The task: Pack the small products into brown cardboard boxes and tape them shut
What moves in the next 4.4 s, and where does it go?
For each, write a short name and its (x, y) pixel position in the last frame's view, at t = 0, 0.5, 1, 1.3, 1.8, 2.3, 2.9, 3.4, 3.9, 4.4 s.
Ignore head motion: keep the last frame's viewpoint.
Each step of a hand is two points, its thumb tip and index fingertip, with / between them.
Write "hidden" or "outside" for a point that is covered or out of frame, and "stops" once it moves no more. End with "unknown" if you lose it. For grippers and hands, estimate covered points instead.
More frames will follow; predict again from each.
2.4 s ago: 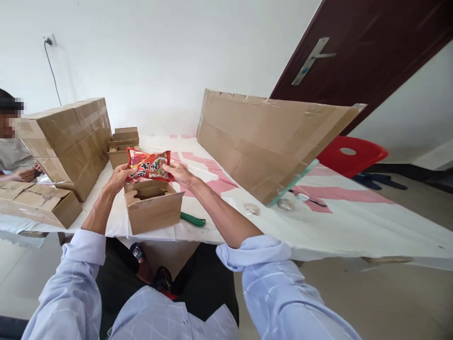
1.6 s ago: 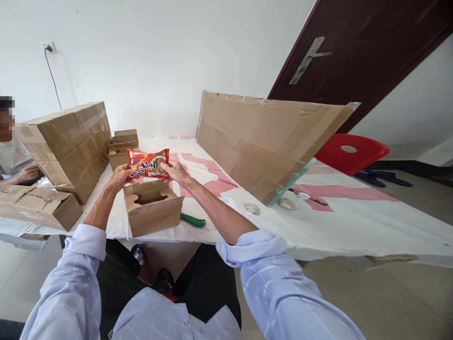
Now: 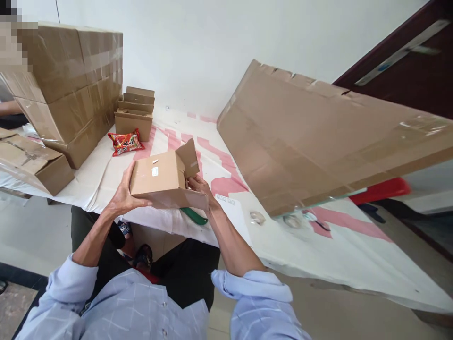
small brown cardboard box: (166, 178) (176, 194) (175, 198) (178, 199) (180, 199) (181, 200) (165, 182) (170, 175) (177, 175) (168, 182)
left hand: (151, 206)/(136, 161) (167, 213)/(151, 171) (171, 214)/(155, 175) (173, 214)/(157, 176) (174, 214)/(159, 176) (172, 213)/(157, 176) (154, 205)/(128, 164) (156, 204)/(126, 158) (157, 204)/(131, 157) (149, 206)/(124, 167)
right hand: (187, 174)/(183, 180) (204, 183)/(194, 176) (186, 192)/(178, 194) (187, 189)/(182, 196) (188, 189)/(184, 195) (191, 191)/(189, 201) (248, 194)/(248, 196) (248, 198)/(246, 198) (246, 197)/(241, 197) (244, 197)/(238, 197)

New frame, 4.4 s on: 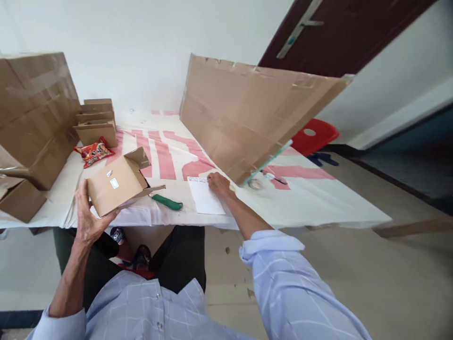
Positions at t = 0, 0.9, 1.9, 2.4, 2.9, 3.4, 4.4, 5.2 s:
small brown cardboard box: (118, 183) (93, 183) (89, 154) (89, 145) stops
green utility knife: (166, 201) (166, 201) (158, 206) (160, 202) (164, 195) (161, 192) (122, 195) (165, 194)
small brown cardboard box: (18, 198) (18, 198) (18, 198) (10, 197) (91, 199) (108, 202) (119, 210) (123, 210)
left hand: (118, 210)/(86, 180) (83, 206)/(73, 202) (100, 176)/(99, 169) (23, 216)/(30, 186) (117, 208)/(114, 175) (93, 214)/(85, 181) (110, 227)/(96, 202) (110, 230)/(98, 207)
right hand: (211, 178)/(206, 181) (119, 204)/(119, 186) (159, 209)/(158, 203) (163, 206)/(163, 200) (165, 198)/(162, 196) (165, 192)/(163, 196) (125, 194)/(134, 198) (167, 193)/(167, 199)

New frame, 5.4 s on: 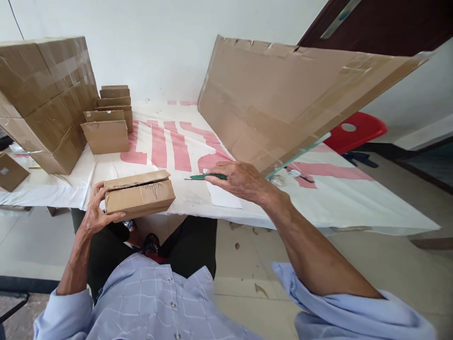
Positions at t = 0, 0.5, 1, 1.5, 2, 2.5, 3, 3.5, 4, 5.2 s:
green utility knife: (207, 177) (183, 194) stops
small brown cardboard box: (139, 195) (143, 191) (146, 195) (143, 193) (150, 195) (154, 196) (156, 199) (160, 202) (133, 191) (139, 193)
left hand: (126, 212)/(116, 189) (128, 211)/(115, 178) (130, 213)/(120, 181) (130, 208)/(123, 181) (132, 208)/(126, 179) (133, 210)/(132, 180) (134, 210)/(136, 180) (138, 211)/(140, 183) (121, 200)/(115, 178) (124, 213)/(113, 177)
right hand: (205, 175)/(205, 179) (179, 188)/(177, 188) (160, 174)/(159, 175) (159, 166)/(165, 172) (159, 164)/(170, 170) (163, 172)/(171, 172) (168, 177)/(173, 177) (187, 162)/(188, 165) (256, 170)/(252, 172) (229, 175)/(226, 171)

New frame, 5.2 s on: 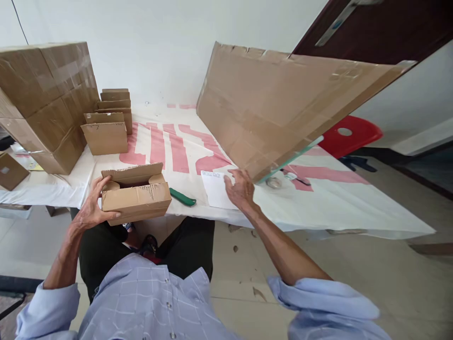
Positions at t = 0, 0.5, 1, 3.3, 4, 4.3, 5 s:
purple tissue pack: (166, 187) (166, 187) (137, 204) (134, 134) (134, 133) (135, 119) (103, 132)
left hand: (121, 213)/(111, 177) (120, 221)/(111, 181) (124, 220)/(118, 182) (126, 136)/(128, 133) (127, 135)/(127, 135) (126, 124)/(127, 117) (102, 148)/(91, 127)
right hand: (225, 177)/(223, 173) (155, 207)/(154, 203) (145, 210)/(144, 204) (146, 121)/(141, 135) (148, 123)/(141, 134) unknown

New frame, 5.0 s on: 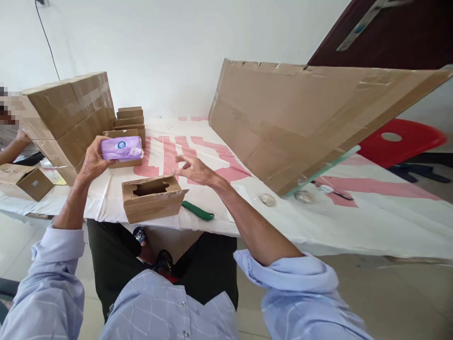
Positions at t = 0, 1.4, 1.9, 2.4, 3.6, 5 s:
small brown cardboard box: (153, 198) (154, 185) (153, 192) (159, 199) (159, 199) hidden
purple tissue pack: (122, 148) (122, 169) stops
left hand: (121, 162)/(112, 144) (136, 210)/(121, 190) (147, 217)/(136, 180) (153, 220)/(148, 183) (153, 219)/(149, 183) unknown

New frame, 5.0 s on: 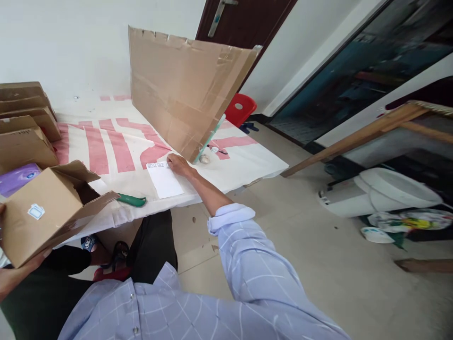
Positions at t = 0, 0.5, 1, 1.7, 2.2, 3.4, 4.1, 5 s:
small brown cardboard box: hidden hidden (48, 214) (61, 227) (63, 228) (64, 232) stops
right hand: (171, 163)/(167, 164) (168, 162)/(166, 163) (168, 156)/(164, 156) (65, 217)/(59, 217) (62, 219)/(68, 222) stops

